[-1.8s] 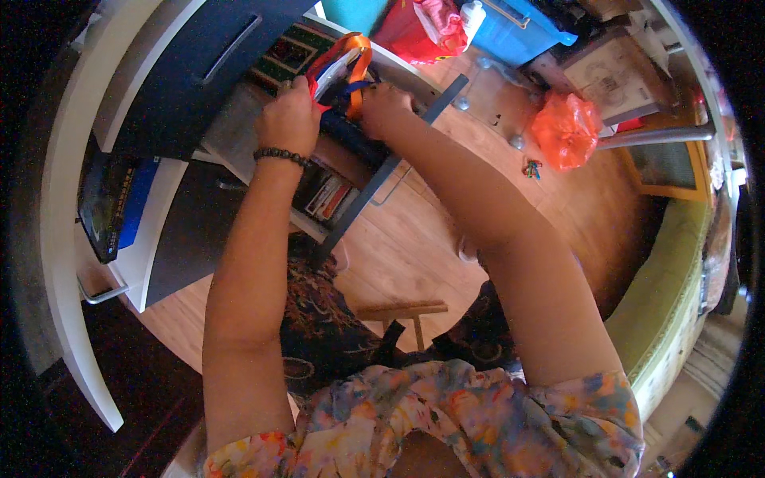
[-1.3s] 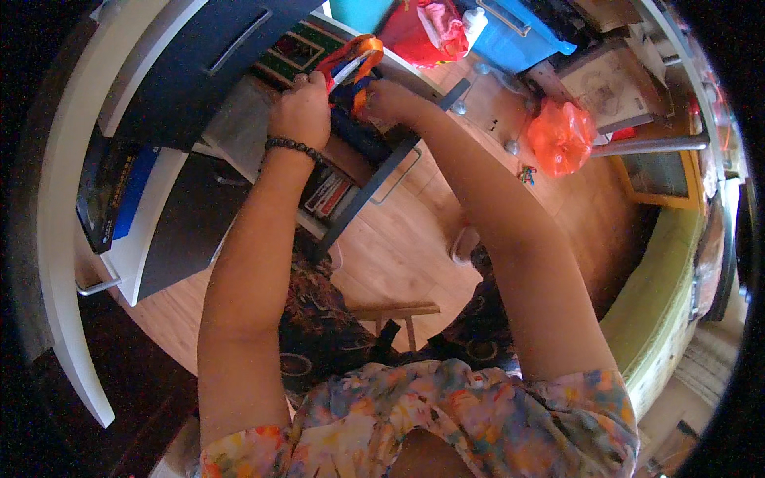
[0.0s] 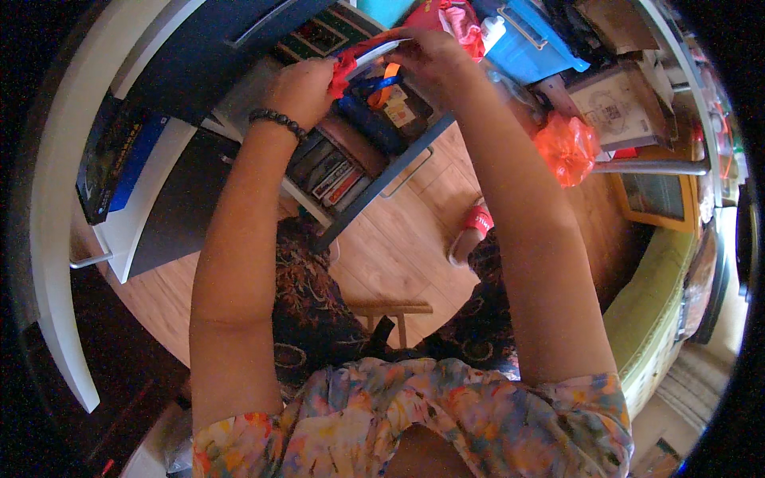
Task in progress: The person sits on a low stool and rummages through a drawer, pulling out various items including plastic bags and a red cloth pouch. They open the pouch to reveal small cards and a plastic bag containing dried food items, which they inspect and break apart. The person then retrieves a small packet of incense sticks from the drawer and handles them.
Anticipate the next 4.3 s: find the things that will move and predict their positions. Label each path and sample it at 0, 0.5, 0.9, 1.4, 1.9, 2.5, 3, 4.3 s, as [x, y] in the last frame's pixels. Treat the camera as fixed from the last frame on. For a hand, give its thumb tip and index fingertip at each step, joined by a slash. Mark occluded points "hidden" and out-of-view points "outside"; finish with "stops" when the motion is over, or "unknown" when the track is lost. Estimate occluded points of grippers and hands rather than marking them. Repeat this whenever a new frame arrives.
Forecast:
bunch of colorful lanyards with badges: [368, 55] [374, 92] [376, 92] [370, 87] stops
tan printed booklet: hidden [315, 140] [315, 140] [315, 140] [315, 140] [353, 147] [333, 120] [333, 122]
small green trinket: hidden hidden hidden [321, 135] [385, 92] [336, 166] [307, 218] [307, 218]
left hand: [326, 82]/[330, 71] [373, 140]/[376, 120] [351, 161]/[358, 124] [337, 106]/[344, 103] [373, 97]/[365, 82] [342, 166]/[323, 139] [312, 134]/[312, 115] [264, 152]/[265, 150]
right hand: [398, 27]/[382, 32] [416, 94]/[414, 70] [399, 127]/[389, 95] [382, 129]/[388, 118] [399, 118]/[405, 103] [416, 96]/[423, 84] [371, 125]/[358, 102] [363, 127]/[352, 104]

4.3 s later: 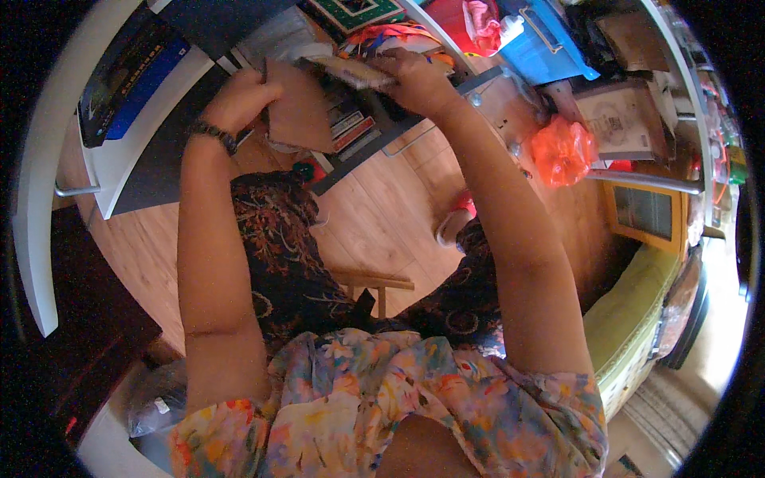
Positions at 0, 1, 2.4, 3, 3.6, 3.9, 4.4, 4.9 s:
dark drawer with books and green box: [394, 131] [394, 131] [424, 115] [384, 76] [317, 23] stops
dark drawer with red cloth and bags: hidden hidden hidden hidden [331, 62] [330, 63] [328, 67] [348, 97]
plain brown envelope: [299, 108] [385, 83] [348, 113] [348, 113] hidden hidden hidden hidden
left hand: [281, 90]/[280, 92] [372, 61]/[385, 54] [390, 168]/[395, 138] [363, 104]/[366, 83] [274, 45]/[267, 27] [318, 90]/[316, 79] [326, 90]/[320, 80] [353, 127]/[346, 115]
right hand: [378, 87]/[371, 65] [485, 100]/[478, 92] [446, 136]/[445, 129] [464, 139]/[463, 136] [458, 155]/[461, 145] [456, 172]/[464, 165] [456, 189]/[459, 170] [453, 190]/[452, 169]

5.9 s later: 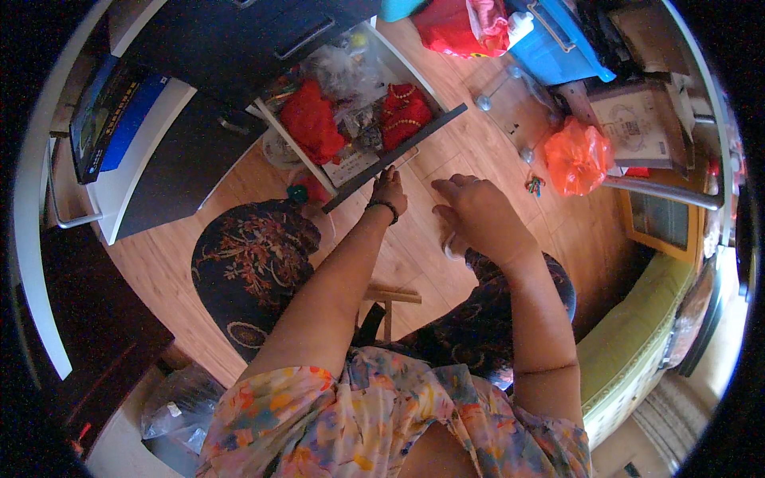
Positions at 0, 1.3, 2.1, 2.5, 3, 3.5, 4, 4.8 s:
translucent plastic bag of trinkets: [347, 72] [361, 58] [370, 58] [373, 56] [382, 56] [388, 51] [374, 53] [372, 58]
left hand: [403, 195]/[395, 170] [392, 110]/[383, 105] [358, 129]/[363, 119] [347, 129]/[352, 126] [328, 32]/[335, 8] [316, 36]/[303, 17] [319, 30]/[315, 24] [330, 28]/[324, 25]
right hand: [445, 208]/[442, 187] [429, 225]/[432, 203] [419, 231]/[413, 210] [362, 139]/[364, 115] [378, 154]/[384, 142] [445, 120]/[434, 122] [362, 125]/[379, 110] [366, 103]/[376, 80]

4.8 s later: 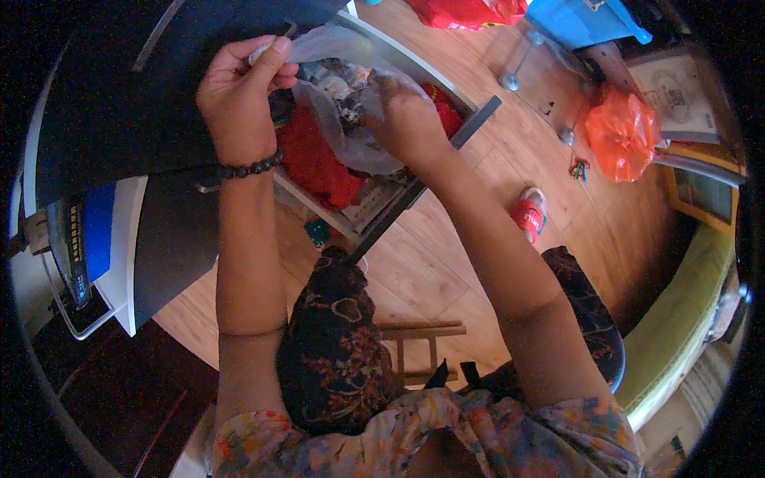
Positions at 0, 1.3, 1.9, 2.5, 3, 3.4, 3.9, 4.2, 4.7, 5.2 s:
translucent plastic bag of trinkets: [347, 93] [345, 83] [344, 86] [332, 94] [330, 94] [331, 93] [332, 92] [332, 93] [329, 93] [339, 83]
left hand: [280, 44]/[272, 40] [283, 57]/[246, 36] [309, 142]/[304, 98] [273, 97]/[230, 57] [278, 99]/[234, 53] [277, 101]/[237, 55] [278, 106]/[240, 59] [278, 107]/[240, 58] [273, 108]/[237, 60] [284, 71]/[235, 31]
right hand: [369, 120]/[375, 86] [370, 87]/[342, 74] [357, 101]/[362, 62] [376, 90]/[372, 62] [375, 93]/[374, 62] [371, 94]/[373, 64] [369, 91]/[374, 65] [375, 92]/[373, 67] [374, 98]/[366, 69] [320, 145]/[315, 110]

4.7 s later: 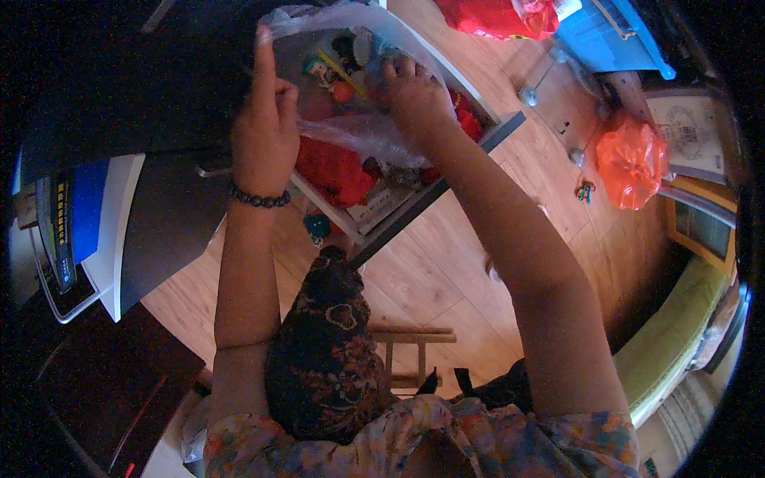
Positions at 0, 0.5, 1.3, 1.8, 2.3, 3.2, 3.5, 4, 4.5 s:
translucent plastic bag of trinkets: [353, 84] [368, 75] [385, 94] [380, 52] [344, 87] [339, 78] [354, 79] [361, 81] [361, 58]
left hand: [292, 92]/[261, 35] [311, 53]/[265, 1] [298, 40]/[282, 3] [354, 85]/[350, 29] [326, 75]/[340, 75] [328, 80]/[341, 87] [350, 86]/[343, 68] [286, 93]/[290, 94] [392, 99]/[391, 73]
right hand: [396, 95]/[392, 64] [335, 138]/[334, 100] [474, 158]/[470, 140] [385, 148]/[356, 129] [364, 86]/[360, 72] [363, 82]/[360, 71] [365, 72]/[345, 79] [438, 97]/[435, 90] [389, 103]/[391, 91]

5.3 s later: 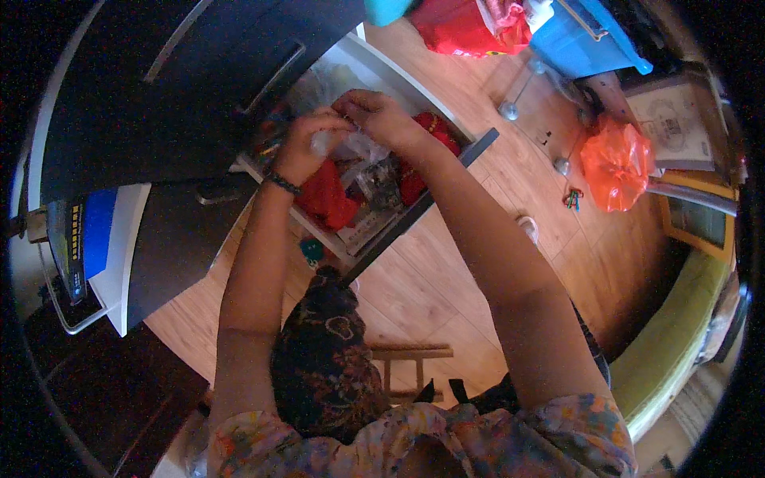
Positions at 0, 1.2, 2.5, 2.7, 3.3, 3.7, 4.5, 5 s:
translucent plastic bag of trinkets: [335, 98] [373, 89] [356, 91] stops
red knitted cloth: [326, 195] [326, 195] [311, 192] [322, 198] [325, 191] [324, 192] [309, 174] [301, 176]
left hand: [341, 134]/[349, 127] [351, 99]/[362, 67] [304, 181]/[294, 177] [322, 154]/[317, 149] [336, 136]/[329, 129] [328, 138]/[332, 127] [348, 147]/[339, 119] [274, 184]/[280, 158]
right hand: [342, 109]/[336, 109] [436, 151]/[438, 146] [368, 197]/[367, 171] [365, 196]/[363, 170] [371, 193]/[364, 171] stops

